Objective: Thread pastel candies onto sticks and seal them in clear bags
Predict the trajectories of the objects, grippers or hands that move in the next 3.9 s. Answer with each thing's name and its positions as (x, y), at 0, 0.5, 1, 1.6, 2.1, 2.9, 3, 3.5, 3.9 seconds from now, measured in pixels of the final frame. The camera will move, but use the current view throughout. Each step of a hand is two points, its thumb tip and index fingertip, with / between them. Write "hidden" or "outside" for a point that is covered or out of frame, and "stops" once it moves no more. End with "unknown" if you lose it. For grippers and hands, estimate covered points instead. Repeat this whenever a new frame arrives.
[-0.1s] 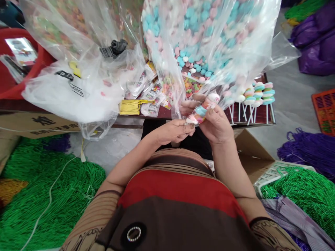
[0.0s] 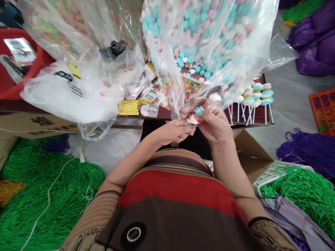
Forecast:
wrapped pastel candy skewer: (202, 111) (192, 104) (141, 84) (126, 85) (144, 85) (159, 85) (164, 88) (173, 91) (166, 90)
gold twist tie: hidden hidden hidden (151, 102) (149, 96) (157, 103) (159, 106) (170, 111) (166, 105)
left hand: (200, 123)/(191, 133) (187, 112)/(185, 124) (142, 97)/(145, 107) (132, 94)/(134, 103) (147, 95)/(148, 104) (157, 102)/(158, 109) (161, 105)/(160, 113) (171, 107)/(170, 117) (167, 100)/(166, 113)
right hand: (204, 108)/(195, 102) (186, 106)/(184, 98) (152, 95)/(151, 95) (157, 96)/(157, 99) (157, 97)/(160, 101) (158, 101)/(164, 108) (159, 102)/(166, 109) (169, 106)/(171, 109) (168, 105)/(171, 110)

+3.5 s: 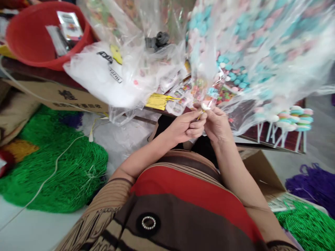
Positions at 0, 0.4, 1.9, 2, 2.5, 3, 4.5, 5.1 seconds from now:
wrapped pastel candy skewer: (213, 93) (197, 92) (220, 94) (221, 95) (217, 109) (206, 92) (186, 103) (204, 101)
gold twist tie: (202, 113) (197, 106) (197, 106) (199, 106) (201, 123) (196, 107) hidden (203, 123)
left hand: (203, 109)/(202, 119) (201, 101)/(196, 114) (206, 107)/(199, 120) (206, 108)/(199, 121) (208, 118)/(202, 128) (198, 100)/(193, 116) (193, 95)/(200, 126) (205, 107)/(203, 115)
right hand: (204, 108)/(201, 111) (200, 106)/(199, 112) (205, 110)/(206, 119) (204, 111)/(204, 119) (204, 121)/(203, 114) (198, 107)/(199, 112) (199, 105)/(195, 101) (208, 118)/(206, 120)

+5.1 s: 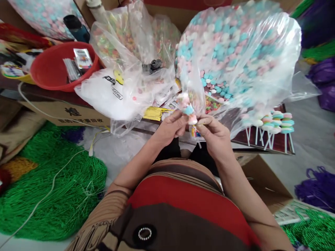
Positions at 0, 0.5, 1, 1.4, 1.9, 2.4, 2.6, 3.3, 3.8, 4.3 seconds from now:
wrapped pastel candy skewer: (188, 112) (248, 174) (243, 177) hidden hidden hidden hidden hidden hidden hidden
small clear printed candy bag: hidden hidden hidden hidden (175, 104) (200, 110) (205, 111) (208, 125) (216, 125) (211, 117)
left hand: (192, 116)/(193, 123) (197, 134)/(205, 131) (171, 108)/(173, 108) (176, 100)/(174, 99) (174, 98)/(175, 98) (192, 113)/(187, 113) (200, 112)/(194, 108) (207, 122)/(197, 127) (211, 120)/(201, 127) (206, 116)/(201, 118)
right hand: (197, 125)/(196, 127) (256, 173)/(255, 174) unknown

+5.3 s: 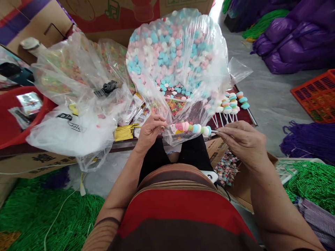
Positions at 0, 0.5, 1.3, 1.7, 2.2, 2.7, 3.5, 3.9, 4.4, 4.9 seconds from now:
pastel candy skewer with pink top: (194, 129) (191, 134) (179, 127) (172, 124) (167, 125) (169, 131) (172, 132) (176, 120) (185, 129) (182, 130)
small clear printed candy bag: (176, 129) (177, 133) (169, 122) (166, 119) (165, 123) (166, 128) (171, 130) (175, 118) (186, 127) (184, 127)
left hand: (164, 127)/(167, 127) (173, 130)/(174, 130) (167, 126)/(179, 125) (174, 124)/(177, 123) (161, 123)/(172, 112) (165, 124)/(163, 109) (164, 124)/(161, 114) (188, 137)/(187, 133) (186, 143)/(181, 146) (180, 140)/(180, 142)
right hand: (218, 131)/(214, 132) (209, 135)/(208, 138) (194, 137)/(193, 139) (183, 139)/(181, 138) (180, 139)/(177, 141) (181, 143)/(178, 144) (181, 147)/(180, 152) (182, 138)/(178, 138) (197, 115)/(193, 101) (191, 116)/(189, 113)

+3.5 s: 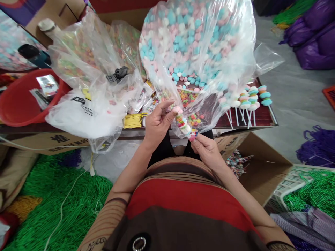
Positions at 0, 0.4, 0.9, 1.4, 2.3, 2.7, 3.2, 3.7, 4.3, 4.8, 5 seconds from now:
pastel candy skewer with pink top: (183, 122) (189, 110) (197, 120) (194, 120) (200, 118) (195, 115) (193, 116) (189, 117) (189, 115) (191, 119) (190, 119)
small clear printed candy bag: (182, 120) (188, 107) (198, 118) (196, 118) (201, 117) (197, 114) (194, 115) (191, 115) (190, 114) (193, 118) (192, 118)
left hand: (175, 113)/(173, 102) (201, 129)/(198, 125) (196, 134)/(190, 138) (191, 132)/(189, 134) (193, 135)/(189, 139) (186, 130)/(183, 127) (184, 129)/(181, 128) (182, 127)/(182, 129) stops
right hand: (191, 139)/(188, 144) (193, 129)/(188, 130) (215, 104)/(211, 89) (207, 106)/(204, 103) (215, 100)/(211, 98) (214, 101)/(213, 93) (209, 103)/(207, 100) (207, 106)/(199, 106) (206, 107)/(201, 104) (207, 107)/(202, 103) (207, 107)/(204, 101)

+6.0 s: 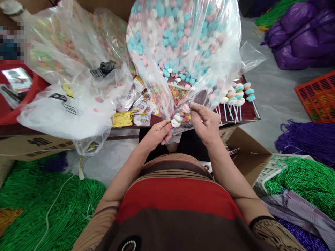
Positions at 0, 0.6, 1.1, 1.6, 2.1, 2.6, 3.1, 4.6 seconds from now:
pastel candy skewer with pink top: (180, 116) (179, 117) (181, 116) (183, 114) (181, 117) (172, 116) (171, 119) (168, 116)
small clear printed candy bag: (181, 115) (180, 115) (182, 115) (183, 114) (181, 116) (172, 115) (170, 119) (166, 114)
left hand: (175, 123)/(173, 128) (173, 123)/(173, 125) (176, 124)/(171, 123) (170, 124)/(169, 124) (184, 127)/(183, 122) (175, 119)/(173, 112) (150, 99)/(157, 102) (162, 97)/(169, 102)
right hand: (193, 111)/(185, 106) (185, 111)/(184, 109) (192, 103)/(190, 105) (183, 107)/(181, 104) (179, 109)/(173, 105) (178, 128)/(179, 135) (182, 129)/(183, 128) (179, 130)/(176, 132)

